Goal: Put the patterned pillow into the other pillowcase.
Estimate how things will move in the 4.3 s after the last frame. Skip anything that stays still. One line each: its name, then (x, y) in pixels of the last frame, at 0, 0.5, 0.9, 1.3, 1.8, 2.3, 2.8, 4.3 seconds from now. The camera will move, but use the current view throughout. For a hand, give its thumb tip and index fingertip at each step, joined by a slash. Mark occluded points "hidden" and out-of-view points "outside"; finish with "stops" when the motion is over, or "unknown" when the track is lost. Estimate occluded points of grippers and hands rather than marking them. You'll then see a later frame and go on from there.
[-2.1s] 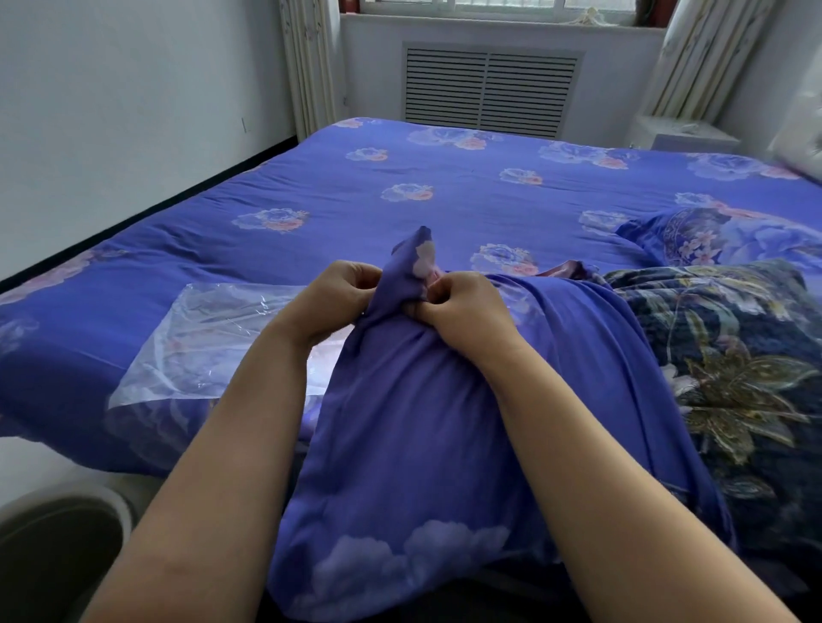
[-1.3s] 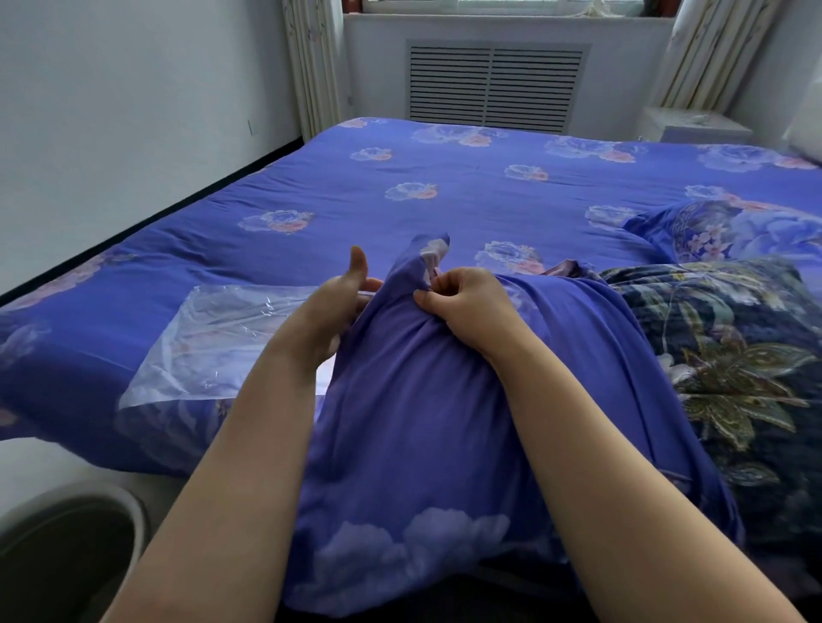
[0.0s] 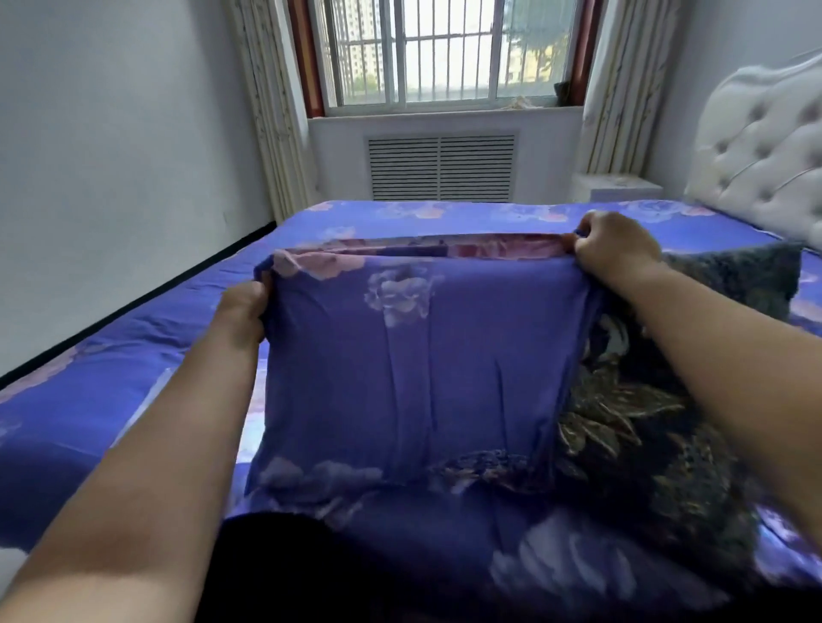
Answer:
purple floral pillowcase: (417, 372) (430, 381) (437, 378) (432, 383) (446, 379) (433, 383) (447, 390) (438, 358)
dark patterned pillow: (649, 411) (657, 429) (658, 430) (629, 367) (633, 430) (631, 395) (666, 386) (665, 331)
left hand: (275, 270)/(277, 282) (281, 290)/(286, 307) (288, 273)/(302, 295) (328, 346)/(325, 368) (315, 339)/(313, 354) (417, 378)/(401, 353) (422, 435)/(392, 392) (379, 353)/(387, 341)
right hand: (568, 235)/(579, 239) (553, 259)/(583, 270) (582, 257)/(614, 284) (552, 316)/(561, 326) (628, 319)/(636, 326) (543, 378)/(543, 389) (624, 384)/(633, 405) (561, 349)/(550, 335)

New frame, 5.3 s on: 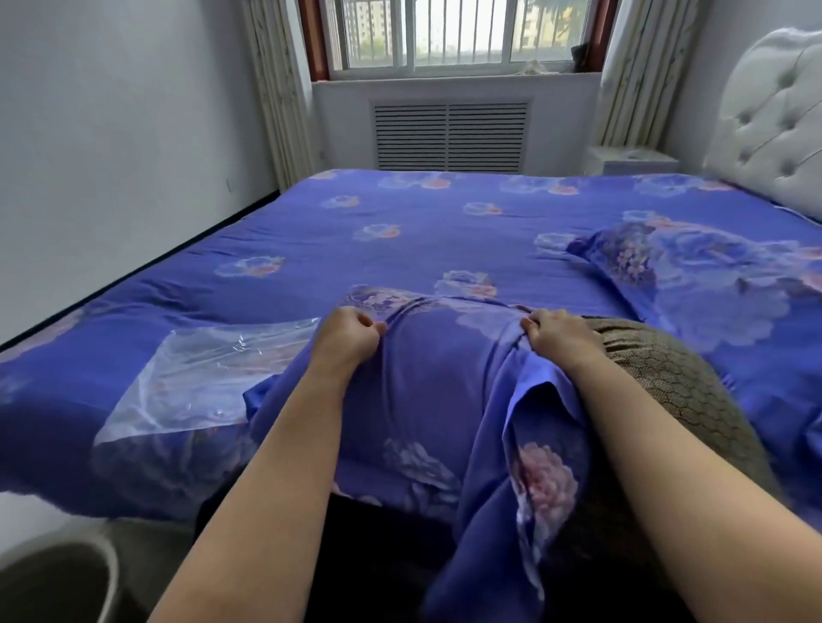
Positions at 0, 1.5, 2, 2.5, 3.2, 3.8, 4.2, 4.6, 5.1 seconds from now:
purple floral pillowcase: (443, 392) (425, 352) (451, 373) (465, 274) (444, 310) (459, 312) (443, 337) (455, 321) (470, 250)
dark patterned pillow: (661, 385) (656, 406) (647, 387) (486, 458) (515, 465) (499, 465) (512, 490) (497, 466) (462, 383)
left hand: (380, 323)/(371, 342) (468, 368)/(469, 382) (441, 386)/(430, 389) (454, 253)/(437, 269) (476, 347)/(466, 356) (404, 376)/(410, 370) (445, 394)/(440, 388) (429, 390)/(373, 385) (396, 292)/(382, 269)
right hand: (525, 320)/(531, 319) (474, 325)/(472, 334) (494, 327)/(512, 328) (511, 282)/(532, 270) (513, 334)/(505, 324) (511, 354)/(518, 333) (535, 352)/(533, 354) (552, 348)/(591, 353) (558, 319)/(575, 316)

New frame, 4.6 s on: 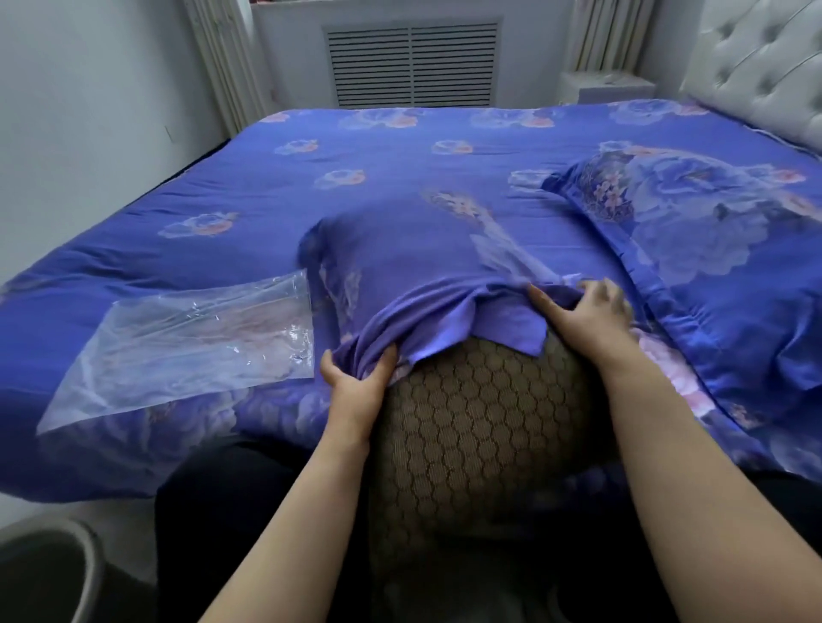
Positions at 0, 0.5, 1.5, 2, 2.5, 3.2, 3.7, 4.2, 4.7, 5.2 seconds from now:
purple floral pillowcase: (424, 270) (435, 188) (436, 280) (424, 271) (431, 286) (425, 302) (441, 298) (434, 304) (433, 295) (428, 291)
dark patterned pillow: (475, 417) (436, 336) hidden hidden hidden hidden hidden hidden hidden hidden
left hand: (400, 346)/(340, 345) (355, 241)/(338, 216) (491, 394)/(477, 349) (444, 400)/(444, 408) (337, 393)/(348, 367) (324, 439)/(333, 425) (413, 413)/(422, 418) (405, 427)/(409, 434) (489, 453)/(470, 387) (356, 402)/(314, 350)
right hand: (528, 292)/(568, 294) (534, 260)/(551, 256) (586, 354)/(584, 374) (500, 329)/(495, 316) (450, 384)/(465, 325) (539, 398)/(522, 370) (543, 421)/(529, 400) (558, 360)/(590, 373) (585, 354)/(607, 347) (521, 344)/(526, 347)

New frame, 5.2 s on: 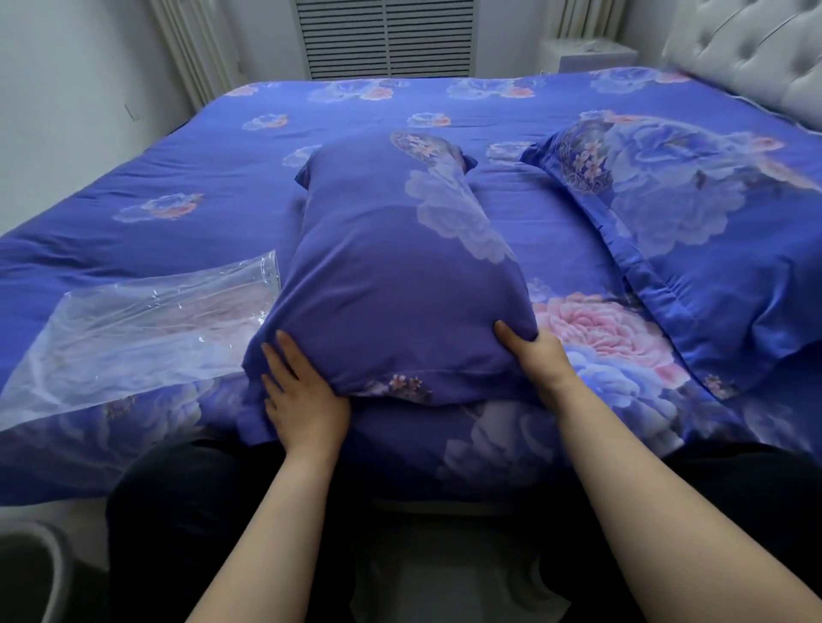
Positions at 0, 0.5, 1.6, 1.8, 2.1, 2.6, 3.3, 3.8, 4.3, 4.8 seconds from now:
purple floral pillowcase: (398, 270) (435, 227) (323, 166) (401, 202) (392, 200) (404, 205) (414, 233) (425, 231) (422, 232) (417, 228)
dark patterned pillow: hidden (508, 176) (384, 283) (433, 322) (424, 317) (420, 343) (435, 364) (443, 368) (446, 354) (439, 345)
left hand: (327, 388)/(279, 337) (447, 377)/(455, 365) (280, 345)/(278, 305) (332, 380)/(340, 337) (357, 296)/(324, 319) (357, 256)/(363, 255) (333, 297)/(335, 300) (334, 310)/(337, 306) (357, 323)/(328, 288) (366, 338)/(345, 298)
right hand: (497, 322)/(502, 325) (483, 257)/(483, 245) (469, 248)/(471, 231) (542, 340)/(544, 320) (465, 255)/(462, 221) (427, 276)/(429, 216) (553, 291)/(538, 260) (556, 304)/(549, 300) (549, 297)/(567, 324) (551, 273)/(554, 244)

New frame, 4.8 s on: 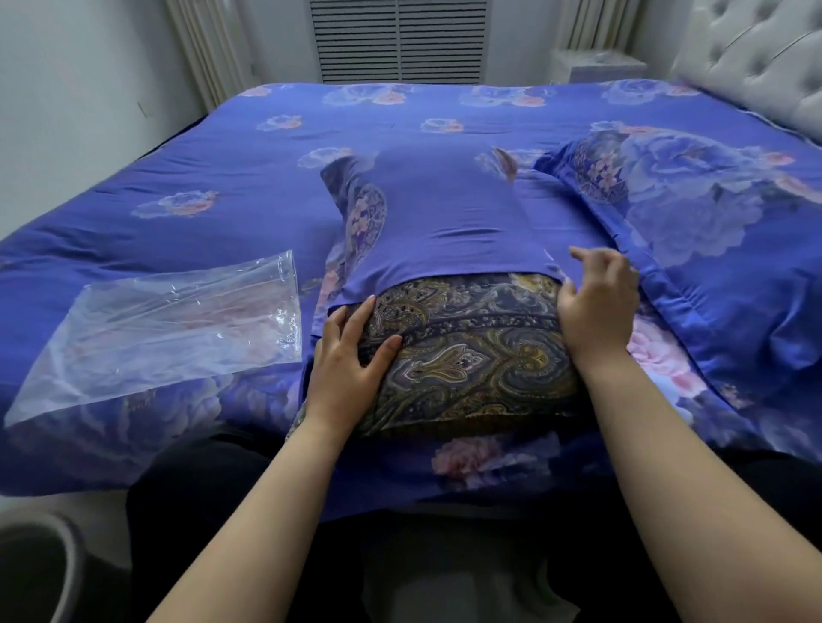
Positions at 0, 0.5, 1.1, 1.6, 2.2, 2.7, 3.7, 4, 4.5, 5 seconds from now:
purple floral pillowcase: (437, 231) (438, 232) (438, 232) (438, 232) (438, 232) (438, 232) (436, 343) (443, 349) (462, 315) (472, 296)
dark patterned pillow: (462, 347) (453, 347) (477, 331) (466, 318) (454, 305) (460, 272) (477, 275) (481, 272) (489, 258) (449, 246)
left hand: (392, 338)/(370, 298) (404, 438)/(410, 374) (380, 363)/(387, 361) (427, 407)/(444, 324) (427, 323)/(431, 317) (468, 303)/(476, 229) (468, 261)/(477, 221) (471, 261)/(480, 221) (477, 273)/(486, 229) (472, 274)/(463, 237)
right hand: (574, 279)/(577, 251) (424, 411)/(433, 362) (452, 387)/(460, 337) (453, 309)/(474, 307) (466, 360)/(462, 270) (462, 292)/(467, 266) (468, 335)/(472, 347) (475, 370)/(487, 340) (533, 292)/(538, 292) (507, 237)/(490, 193)

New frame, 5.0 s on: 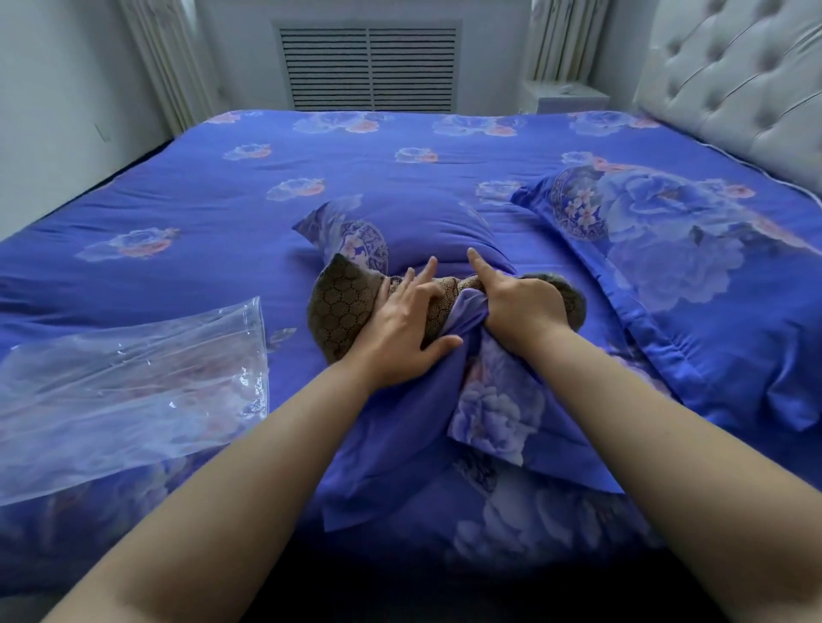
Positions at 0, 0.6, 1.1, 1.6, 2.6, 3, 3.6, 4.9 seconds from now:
purple floral pillowcase: (456, 353) (454, 330) (443, 325) (447, 329) (468, 355) (452, 350) (464, 359) (461, 371)
dark patterned pillow: (430, 302) (423, 275) (430, 260) (454, 263) (492, 279) (474, 304) (494, 306) (470, 329)
left hand: (457, 336)/(445, 292) (430, 325)/(401, 247) (382, 291)/(366, 238) (410, 306)/(412, 320) (423, 325)/(455, 283) (423, 315)/(422, 306) (420, 329)/(418, 301) (373, 348)/(371, 339)
right hand: (492, 291)/(472, 244) (499, 284)/(496, 237) (489, 290)/(495, 244) (496, 307)/(501, 252) (543, 313)/(546, 271) (492, 342)/(466, 329) (528, 337)/(578, 291) (519, 325)/(532, 344)

